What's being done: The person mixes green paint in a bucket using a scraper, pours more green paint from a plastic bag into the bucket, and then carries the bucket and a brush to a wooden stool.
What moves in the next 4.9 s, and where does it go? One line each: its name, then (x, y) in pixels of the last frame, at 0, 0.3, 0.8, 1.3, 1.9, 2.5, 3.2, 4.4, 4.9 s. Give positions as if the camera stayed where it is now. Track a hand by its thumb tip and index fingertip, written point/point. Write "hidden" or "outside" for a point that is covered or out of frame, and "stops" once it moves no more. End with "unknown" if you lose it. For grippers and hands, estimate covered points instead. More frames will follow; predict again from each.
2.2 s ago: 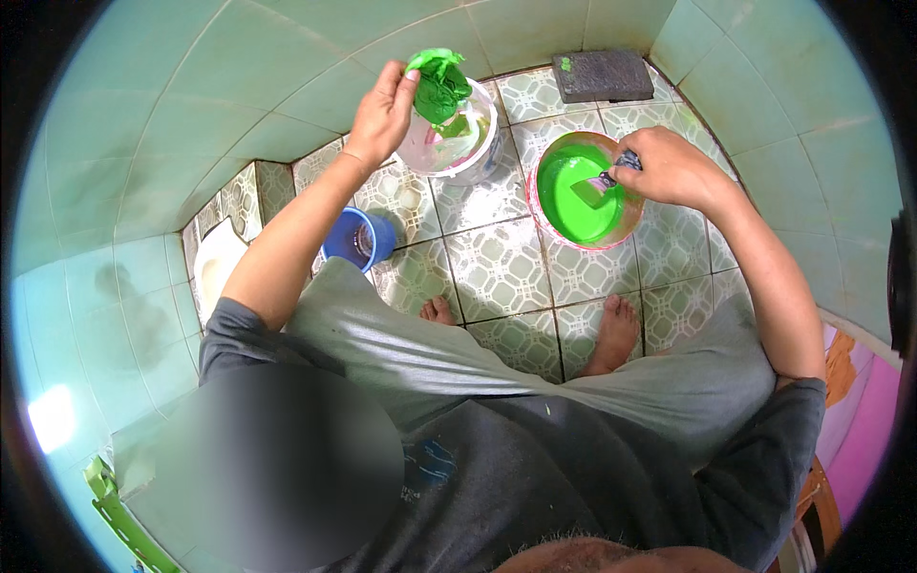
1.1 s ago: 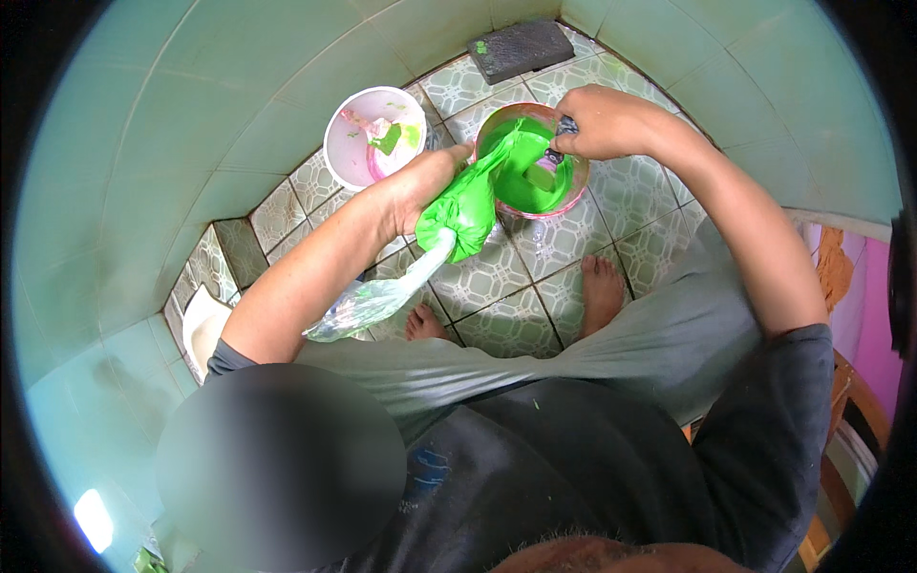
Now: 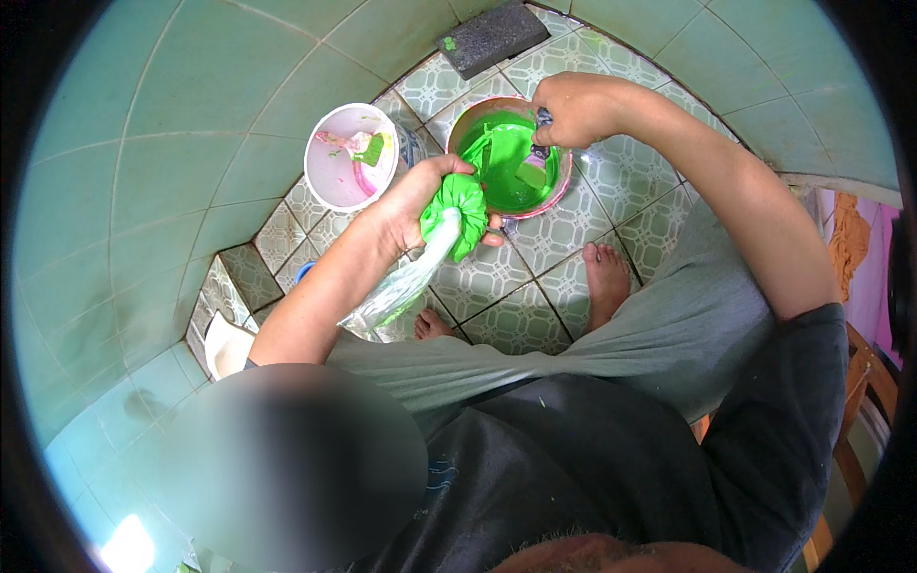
left hand: (478, 169)/(489, 185) (482, 166)/(485, 185) (487, 189)/(500, 202) (475, 182)/(477, 195) (483, 165)/(482, 196) (486, 172)/(487, 186) (478, 180)/(482, 176) (489, 169)/(459, 142) (486, 142)/(474, 146)

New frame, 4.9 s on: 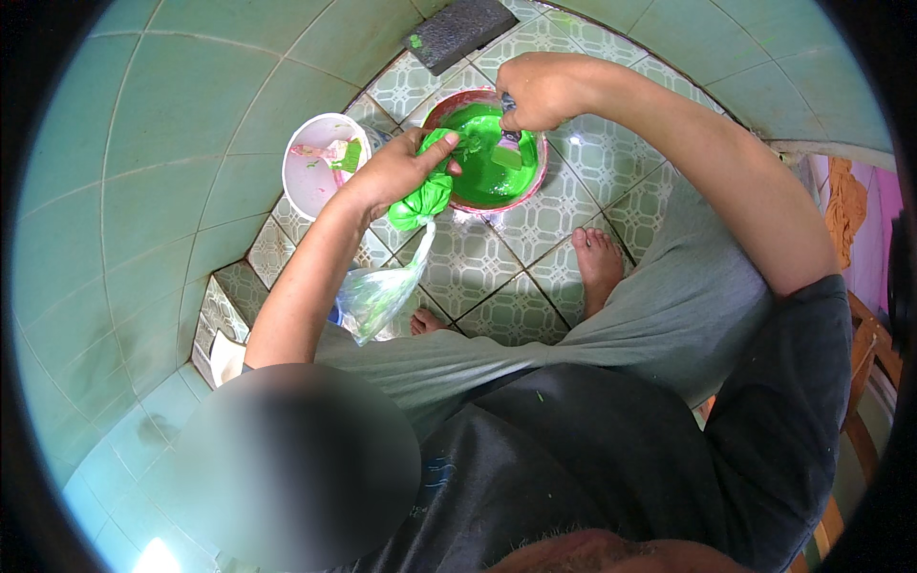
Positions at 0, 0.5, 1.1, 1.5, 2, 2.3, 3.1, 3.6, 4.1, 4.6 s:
plastic bag of green paint: (423, 201) (433, 191) (435, 188) (437, 189) (432, 193) (427, 197) (426, 202) (423, 196) (429, 193) (436, 188)
left hand: (457, 137)/(448, 142) (452, 136)/(437, 136) (448, 141)/(439, 133) (455, 137)/(449, 130) (455, 134)/(457, 137) (465, 162)/(464, 142) (453, 162)/(459, 168) (443, 154)/(451, 167) (447, 125)/(457, 156) (454, 127)/(457, 147)

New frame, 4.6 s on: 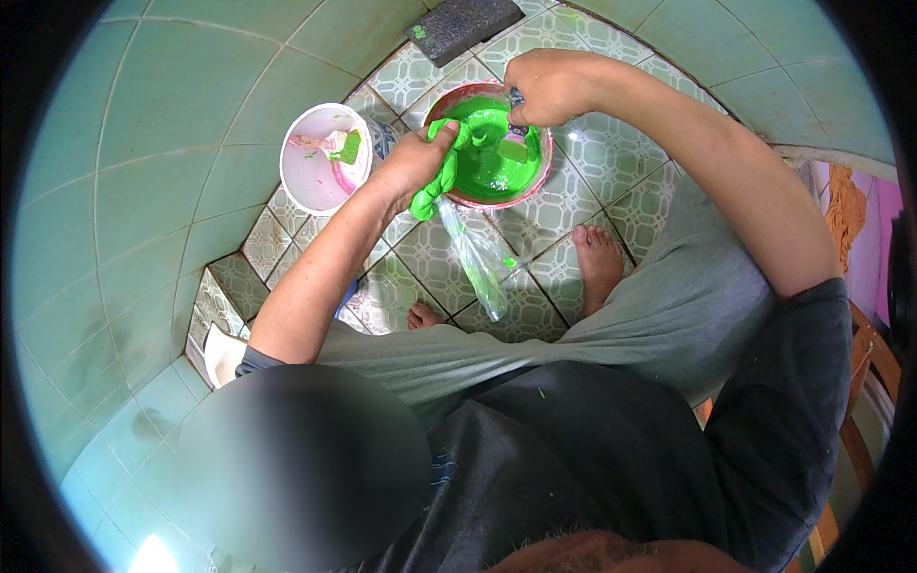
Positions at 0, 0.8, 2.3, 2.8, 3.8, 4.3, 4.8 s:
paint scraper with dark handle: (517, 130) (518, 129) (517, 126) (513, 105) (477, 94) (467, 103) (501, 101)
left hand: (458, 121)/(459, 140) (455, 136)/(447, 127) (450, 123)/(440, 120) (445, 127)/(441, 127) (446, 127)/(440, 125) (445, 129)/(441, 127) (438, 124)/(438, 123)
right hand: (521, 122)/(525, 105) (521, 122)/(525, 103) (521, 115)/(525, 95) (523, 80)/(543, 86) (494, 55)/(522, 55) (479, 76)/(505, 70) (512, 78)/(537, 75)

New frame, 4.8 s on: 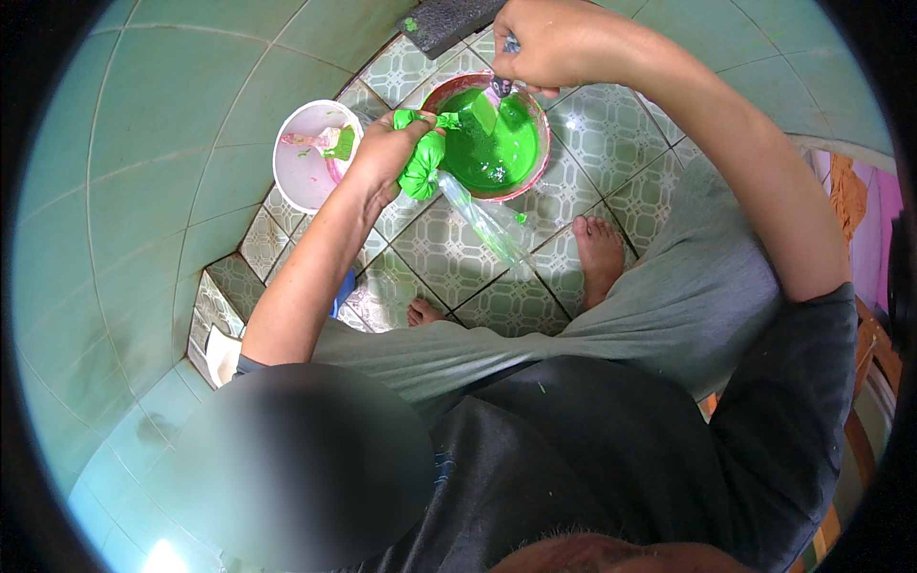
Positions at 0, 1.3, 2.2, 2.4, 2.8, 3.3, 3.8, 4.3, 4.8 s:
plastic bag of green paint: (423, 165) (425, 178) (426, 179) (424, 181) (399, 174) (247, 161) (302, 166) (351, 158) (364, 147)
paint scraper with dark handle: (496, 92) (452, 132) (466, 100) (450, 109) (477, 101) (488, 103) (486, 103) (489, 106) (498, 104)
left hand: (432, 117)/(433, 116) (430, 133)/(415, 132) (432, 133)/(421, 134) (428, 135)/(420, 135) (407, 124)/(405, 120) (239, 128)/(241, 119) (300, 152)/(301, 148) (349, 147)/(349, 144) (359, 127)/(358, 125)
right hand: (507, 68)/(533, 64) (463, 118)/(473, 105) (475, 77)/(505, 66) (461, 89)/(490, 76) (480, 82)/(506, 71) (499, 76)/(511, 67) (499, 76)/(508, 69) (505, 82)/(514, 76) (515, 82)/(522, 76)

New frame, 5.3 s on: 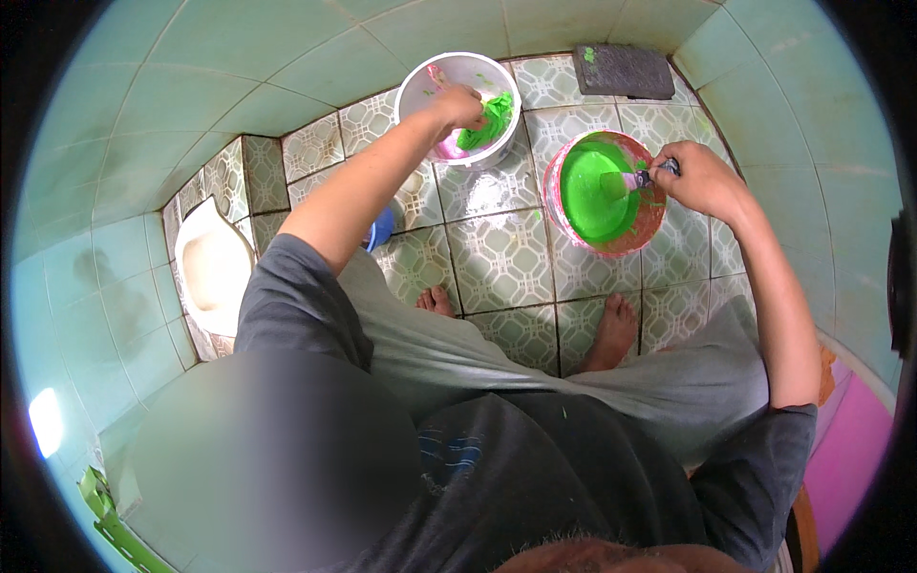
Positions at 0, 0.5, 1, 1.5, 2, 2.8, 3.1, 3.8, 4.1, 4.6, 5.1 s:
paint scraper with dark handle: (635, 180) (621, 165) (621, 190) (598, 204) (582, 199) (611, 201) (591, 180) (582, 189) (607, 209) (617, 164) (589, 206)
left hand: (489, 108)/(485, 104) (479, 79)/(463, 86) (498, 127)/(481, 116) (466, 232)/(446, 195) (447, 210)/(435, 181) (448, 212)/(439, 179) (449, 210)/(437, 179) (452, 205)/(445, 175) unknown
right hand: (662, 175)/(665, 171) (625, 173)/(634, 163) (630, 190)/(634, 186) (605, 206)/(612, 198) (594, 204)/(598, 196) (615, 209)/(626, 202) (602, 186)/(612, 182) (592, 198)/(596, 187) (613, 213)/(618, 204) (631, 176)/(634, 175) (597, 213)/(601, 206)

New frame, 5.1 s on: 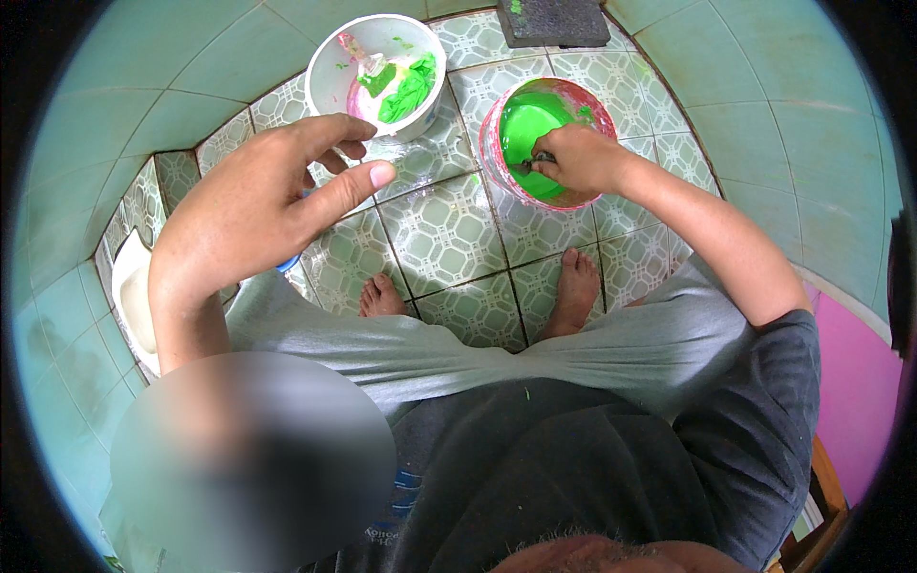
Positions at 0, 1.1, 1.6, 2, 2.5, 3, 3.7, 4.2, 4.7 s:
paint scraper with dark handle: (532, 162) (547, 165) (553, 116) (523, 147) (555, 118) (534, 166) (565, 140) (542, 121) (531, 124)
right hand: (541, 168)/(544, 160) (555, 166)/(560, 159) (555, 127)/(566, 121) (532, 156)/(535, 143) (562, 128)/(567, 126) (542, 172)/(546, 161) (568, 142)/(576, 134) (552, 129)/(567, 125) (538, 132)/(550, 125)

